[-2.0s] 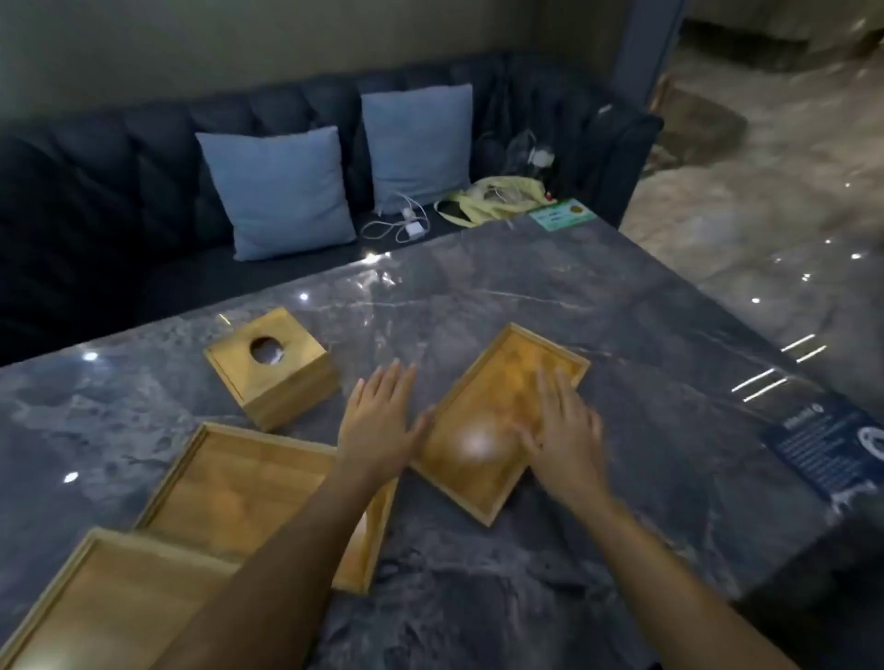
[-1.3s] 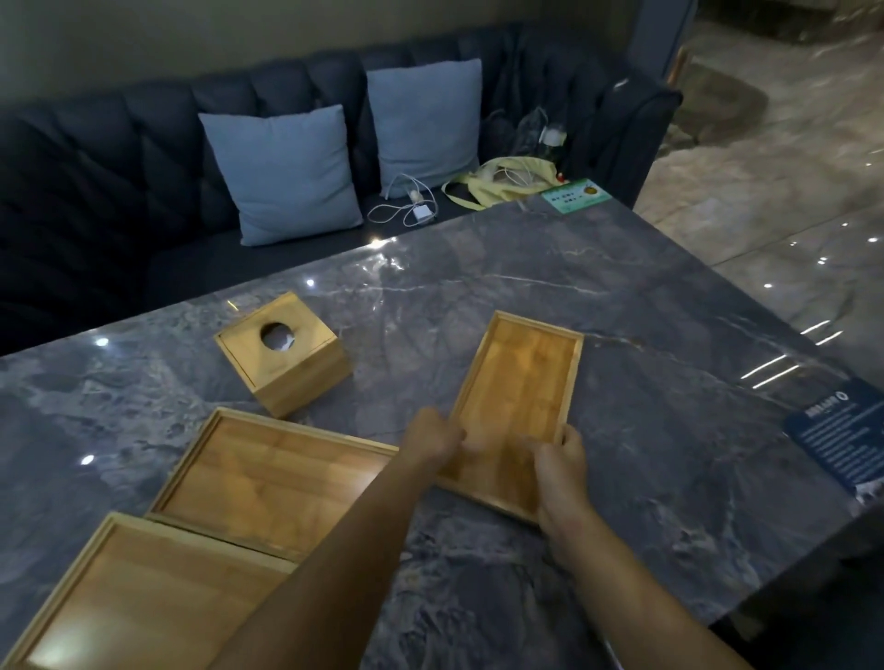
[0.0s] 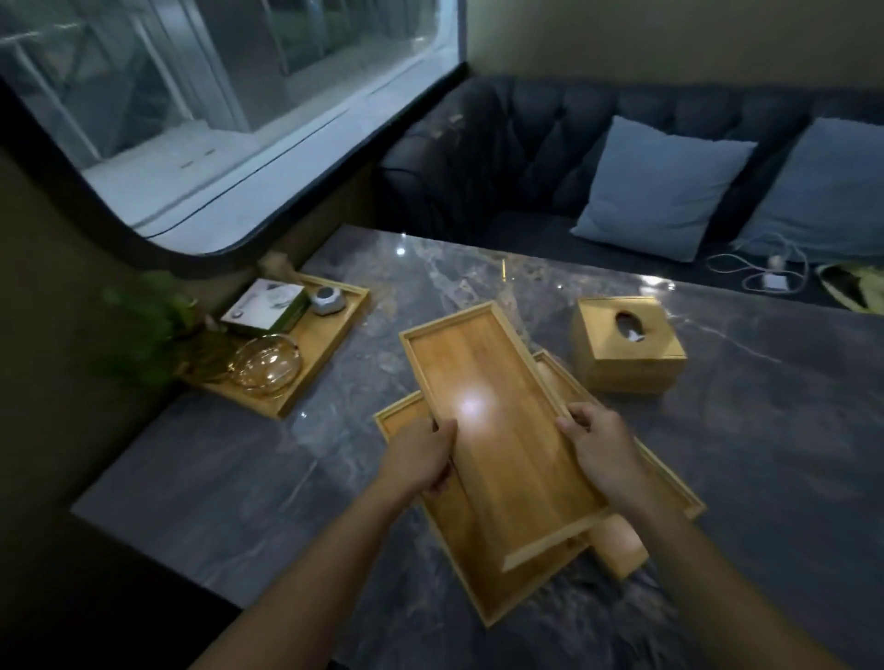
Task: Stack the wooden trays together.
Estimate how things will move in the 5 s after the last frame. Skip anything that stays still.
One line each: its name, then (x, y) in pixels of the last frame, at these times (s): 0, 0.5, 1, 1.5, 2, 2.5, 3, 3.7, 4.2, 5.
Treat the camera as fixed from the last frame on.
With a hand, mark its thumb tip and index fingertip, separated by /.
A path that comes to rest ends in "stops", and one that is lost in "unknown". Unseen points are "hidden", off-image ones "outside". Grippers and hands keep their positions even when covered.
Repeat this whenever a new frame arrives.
rectangular wooden tray: (500, 428) (483, 483) (474, 481) (475, 477) (476, 441) (485, 440) (510, 455) (516, 458) (497, 502) (497, 502)
rectangular wooden tray: (472, 532) (472, 532) (464, 506) (457, 482) (450, 461) (449, 457) (472, 467) (471, 467) hidden hidden
rectangular wooden tray: (622, 470) (622, 470) (622, 470) (622, 470) (622, 470) (622, 470) (622, 470) (622, 470) (586, 395) (612, 395)
left hand: (451, 416)/(453, 457) (432, 476)/(425, 510) (428, 473)/(411, 505) (428, 479)/(436, 517) (440, 461)/(447, 490) (380, 403)/(377, 397) (399, 459)/(393, 425) (368, 460)/(393, 436) (513, 348)/(497, 357) (532, 355)/(539, 353)
right hand: (558, 411)/(549, 410) (536, 458)/(538, 476) (558, 460)/(563, 475) (557, 514)/(567, 545) (565, 481)/(574, 493) (490, 557)/(517, 530) (581, 568)/(588, 538) (591, 581)/(588, 542) (673, 457)/(713, 471) (709, 433)/(715, 439)

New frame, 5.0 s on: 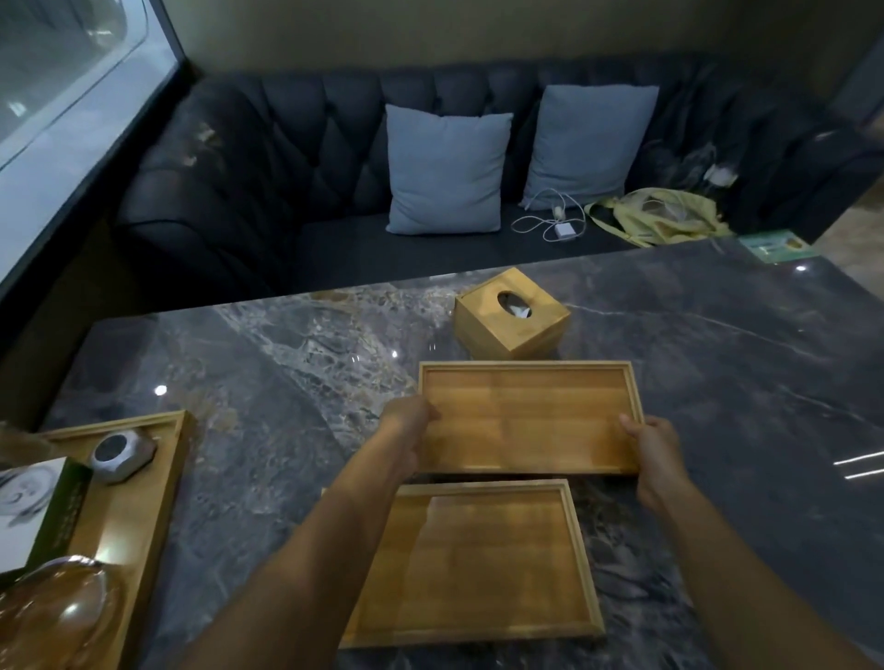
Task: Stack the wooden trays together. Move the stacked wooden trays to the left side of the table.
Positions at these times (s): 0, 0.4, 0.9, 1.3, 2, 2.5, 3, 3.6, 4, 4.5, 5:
rectangular wooden tray: (529, 417) (500, 361) (452, 519) (448, 574) (454, 570) (455, 568) (456, 567) (457, 564) (455, 563) (456, 557) (406, 528)
left hand: (438, 415)/(442, 406) (378, 365)/(401, 340) (298, 529)/(336, 499) (303, 580)/(331, 559) (327, 655)/(326, 601) (319, 642)/(312, 626) (322, 643)/(311, 628) (312, 650)/(315, 582) outside (436, 639)/(446, 605) (333, 500)/(345, 522)
right hand: (619, 415)/(624, 417) (615, 362)/(616, 368) (588, 475)/(602, 502) (580, 524)/(598, 536) (580, 651)/(582, 591) (601, 633)/(592, 610) (590, 634)/(599, 609) (573, 644)/(587, 564) (560, 496)/(566, 470) (466, 492)/(475, 472) (444, 512)/(453, 536)

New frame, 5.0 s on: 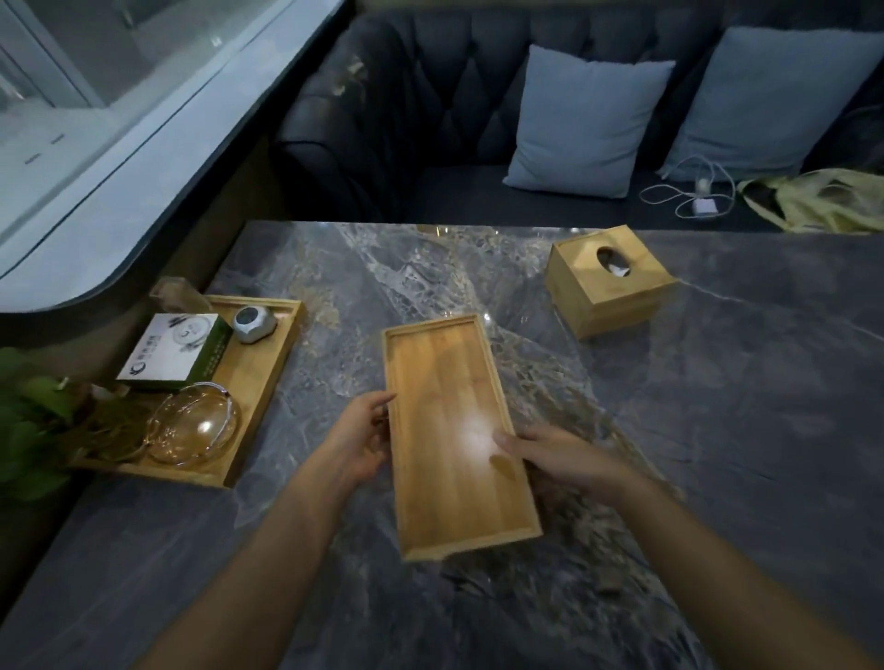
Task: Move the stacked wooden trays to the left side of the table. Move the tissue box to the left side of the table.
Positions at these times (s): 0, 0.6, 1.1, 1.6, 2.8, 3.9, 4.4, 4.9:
rectangular wooden tray: (453, 432) (438, 427) (372, 394) (325, 379) (306, 388) stops
left hand: (399, 395)/(404, 412) (372, 450)/(385, 444) (306, 408)/(328, 408) (198, 473)/(213, 490) (247, 475)/(257, 468) (383, 276)/(377, 276) (567, 260)/(525, 274) (600, 291)/(570, 282)
right hand: (490, 430)/(494, 458) (487, 431)/(470, 420) (416, 404)/(403, 396) (369, 377)/(367, 381) (382, 301)/(370, 303) (473, 260)/(482, 244) (645, 266)/(667, 261) (635, 274)/(651, 260)

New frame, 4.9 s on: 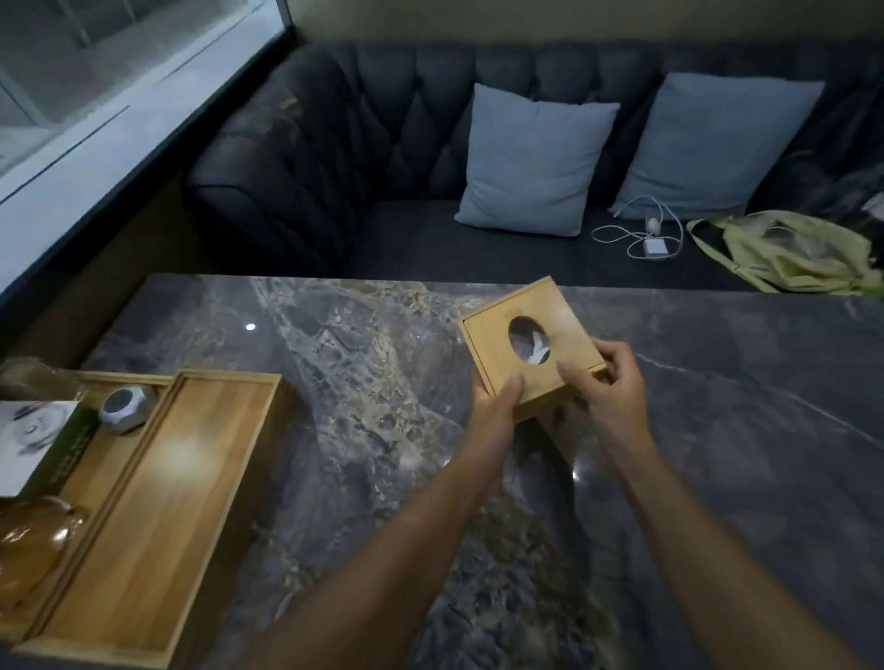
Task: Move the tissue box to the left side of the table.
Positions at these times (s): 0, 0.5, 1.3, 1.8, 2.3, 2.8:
wooden tissue box: (532, 349) (338, 359) outside (75, 646) (78, 621) (50, 641)
left hand: (521, 377)/(494, 359) (199, 389)/(187, 373) outside outside outside outside
right hand: (556, 362)/(576, 344) (307, 418)/(326, 383) outside outside outside outside

